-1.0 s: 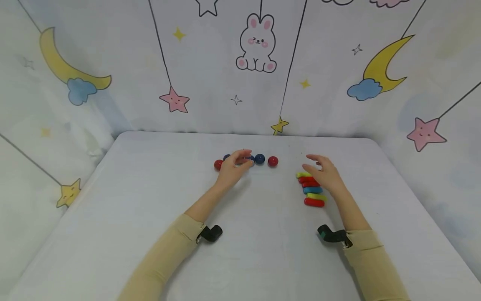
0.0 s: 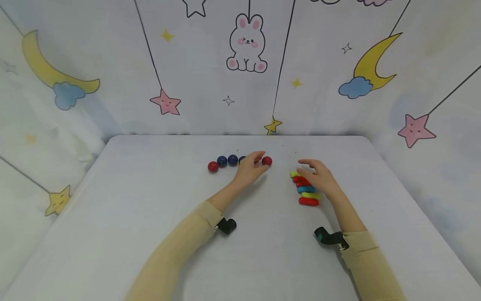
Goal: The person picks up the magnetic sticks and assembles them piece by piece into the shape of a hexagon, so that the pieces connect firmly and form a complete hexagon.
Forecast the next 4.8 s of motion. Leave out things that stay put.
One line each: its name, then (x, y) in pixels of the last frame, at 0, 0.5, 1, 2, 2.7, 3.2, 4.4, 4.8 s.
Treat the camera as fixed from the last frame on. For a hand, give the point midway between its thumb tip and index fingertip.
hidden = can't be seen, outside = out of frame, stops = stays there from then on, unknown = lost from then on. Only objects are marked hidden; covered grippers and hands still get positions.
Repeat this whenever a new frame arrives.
red magnetic ball: (267, 161) (267, 161) (267, 163) (262, 175) (247, 192) (234, 205) (225, 214) (226, 214)
yellow-green magnetic stick: (296, 174) (296, 174) (296, 174) (296, 174) (296, 174) (296, 174) (260, 187) (246, 203)
left hand: (267, 159) (272, 159) (273, 163) (266, 175) (251, 192) (237, 204) (229, 214) (230, 215)
right hand: (300, 166) (301, 167) (299, 171) (301, 173) (301, 173) (301, 172) (264, 187) (248, 204)

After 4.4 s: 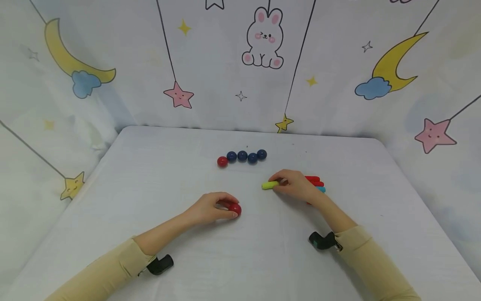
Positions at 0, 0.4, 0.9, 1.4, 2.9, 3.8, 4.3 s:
yellow-green magnetic stick: (270, 185) (255, 201) (248, 205) stops
dark blue magnetic ball: (262, 155) (262, 155) (262, 155) (262, 155) (264, 159) (262, 193) (261, 197)
right hand: (274, 185) (258, 201) (251, 206) (251, 204) (266, 159) (263, 195) (262, 199)

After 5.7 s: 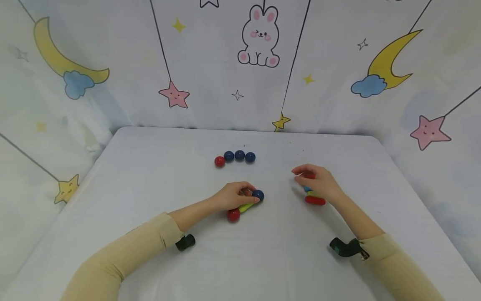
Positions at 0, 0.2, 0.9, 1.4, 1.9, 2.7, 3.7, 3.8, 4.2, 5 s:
red magnetic ball: (234, 215) (234, 215) (234, 215) (230, 216) (227, 218) (219, 221) stops
yellow-green magnetic stick: (246, 207) (246, 207) (245, 207) (243, 208) (239, 209) (232, 212) stops
dark blue magnetic ball: (258, 196) (258, 196) (257, 196) (255, 197) (252, 198) (245, 204) stops
red magnetic stick: (309, 176) (309, 176) (299, 175) (275, 184) (264, 191) (256, 193) stops
dark blue magnetic ball: (250, 157) (250, 157) (250, 157) (250, 157) (250, 157) (250, 157) (250, 157) (250, 157) (250, 159) (267, 184)
right hand: (296, 176) (311, 173) (302, 176) (277, 186) (265, 192) (259, 194) (256, 159) (254, 158) (252, 159) (269, 184)

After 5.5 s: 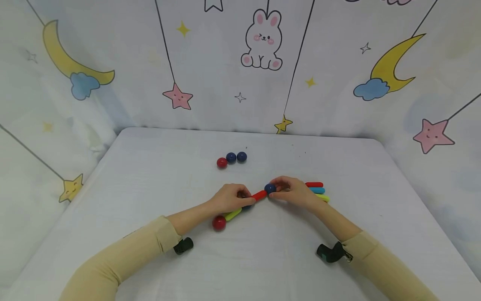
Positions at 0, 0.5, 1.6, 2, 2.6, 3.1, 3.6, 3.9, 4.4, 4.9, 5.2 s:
red magnetic ball: (219, 223) (215, 226) (213, 227) (213, 227) (210, 229) (207, 231) (200, 237) (194, 242) (194, 246) stops
yellow-green magnetic stick: (233, 214) (229, 216) (228, 217) (228, 217) (224, 218) (221, 220) (214, 225) (209, 229) stops
dark blue magnetic ball: (246, 206) (243, 206) (241, 207) (241, 207) (238, 209) (234, 210) (227, 212) (221, 215) stops
red magnetic stick: (259, 196) (256, 196) (253, 201) (253, 201) (249, 203) (246, 204) (239, 204) (234, 207) stops
dark blue magnetic ball: (270, 189) (266, 191) (265, 191) (265, 191) (262, 192) (258, 193) (251, 194) (247, 200) stops
red magnetic stick: (314, 185) (314, 185) (314, 185) (301, 182) (276, 189) (271, 189) (264, 189) (260, 191) stops
left hand: (254, 201) (262, 195) (263, 194) (263, 194) (261, 195) (257, 197) stops
right hand: (272, 190) (269, 192) (320, 183) (305, 183) (279, 190) (274, 190) (267, 191) (262, 192) (256, 172) (244, 157) (242, 157)

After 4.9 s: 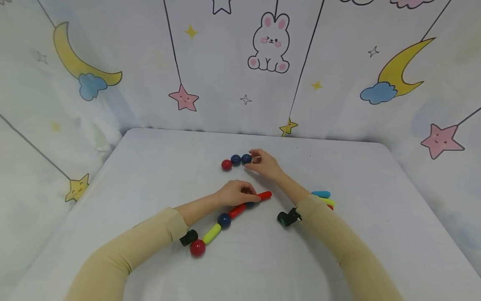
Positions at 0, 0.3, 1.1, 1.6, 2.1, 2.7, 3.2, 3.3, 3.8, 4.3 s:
red magnetic ball: (198, 247) (198, 247) (198, 247) (198, 247) (198, 247) (196, 252) (196, 252) (196, 252) (196, 252) (191, 254)
dark blue magnetic ball: (247, 159) (247, 159) (275, 186) (276, 189) (276, 191) (274, 191) (274, 192) stops
light blue magnetic stick: (321, 194) (321, 194) (321, 194) (321, 194) (321, 194) (321, 194) (321, 194) (321, 194) (311, 190) (286, 189)
left hand: (259, 199) (259, 199) (258, 199) (258, 199) (263, 197) (271, 193) (271, 193) (271, 193) (270, 193) (267, 194)
right hand: (249, 159) (247, 159) (275, 186) (276, 190) (277, 191) (277, 192) (319, 186) (325, 190) (310, 191) (286, 190)

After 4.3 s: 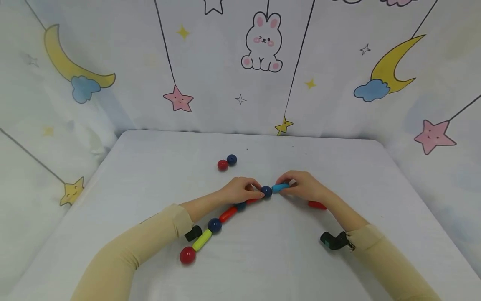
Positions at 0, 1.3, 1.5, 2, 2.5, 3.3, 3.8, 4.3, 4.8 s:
red magnetic ball: (187, 255) (169, 280) stops
yellow-green magnetic stick: (202, 240) (184, 260) stops
dark blue magnetic ball: (215, 225) (196, 242) stops
red magnetic stick: (228, 214) (209, 227) stops
dark blue magnetic ball: (240, 205) (220, 214) stops
red magnetic stick: (253, 201) (235, 205) stops
dark blue magnetic ball: (266, 191) (248, 199) stops
light blue magnetic stick: (280, 187) (260, 189) stops
dark blue magnetic ball: (232, 160) (232, 160) (232, 160) (232, 160) (232, 160) (270, 180) stops
right hand: (281, 189) (259, 191) (257, 181) (240, 160) (231, 161) (268, 181) stops

